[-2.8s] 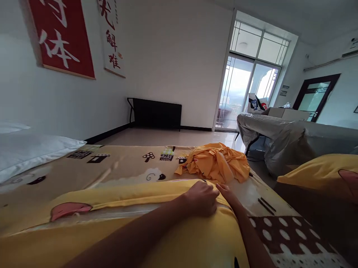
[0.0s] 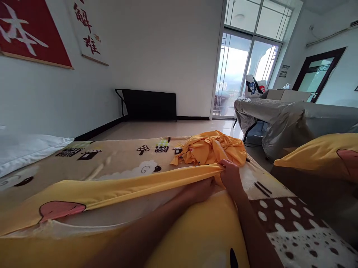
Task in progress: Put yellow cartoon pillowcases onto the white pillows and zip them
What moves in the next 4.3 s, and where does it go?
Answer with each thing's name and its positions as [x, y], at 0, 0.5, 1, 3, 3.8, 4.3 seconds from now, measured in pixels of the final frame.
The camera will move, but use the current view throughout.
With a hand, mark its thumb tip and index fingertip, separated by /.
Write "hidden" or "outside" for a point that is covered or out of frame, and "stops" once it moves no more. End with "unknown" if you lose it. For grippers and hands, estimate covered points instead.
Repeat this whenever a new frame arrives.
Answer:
left hand: [215, 182]/[217, 182] [215, 187]/[215, 190] [218, 188]/[219, 187] unknown
right hand: [224, 173]/[216, 168] [221, 174]/[215, 169] [221, 178]/[212, 172] [220, 175]/[211, 168] stops

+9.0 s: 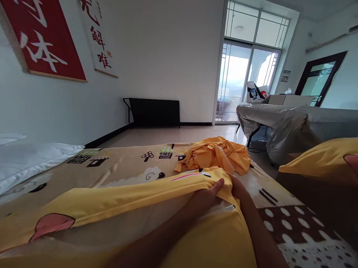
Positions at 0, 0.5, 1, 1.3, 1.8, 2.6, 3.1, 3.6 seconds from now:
yellow cartoon pillowcase: [151, 227] [110, 255] hidden outside hidden outside [72, 248] [65, 235]
white pillow: [123, 229] outside hidden hidden hidden hidden hidden hidden
right hand: [222, 177]/[220, 178] [219, 147]/[227, 153] [253, 102]/[245, 116] [282, 130]/[266, 126] [283, 131]/[263, 142] [227, 144]/[223, 143] [209, 188]/[205, 192] [199, 193]/[201, 207]

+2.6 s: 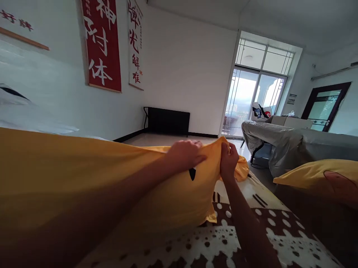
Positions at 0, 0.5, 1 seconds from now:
yellow cartoon pillowcase: [123, 194] [138, 186] [139, 176]
left hand: [205, 155]/[195, 153] [205, 137]/[199, 141] [195, 104]/[176, 112]
right hand: [224, 145]/[222, 145] [210, 178]/[207, 182] [202, 184]/[203, 196]

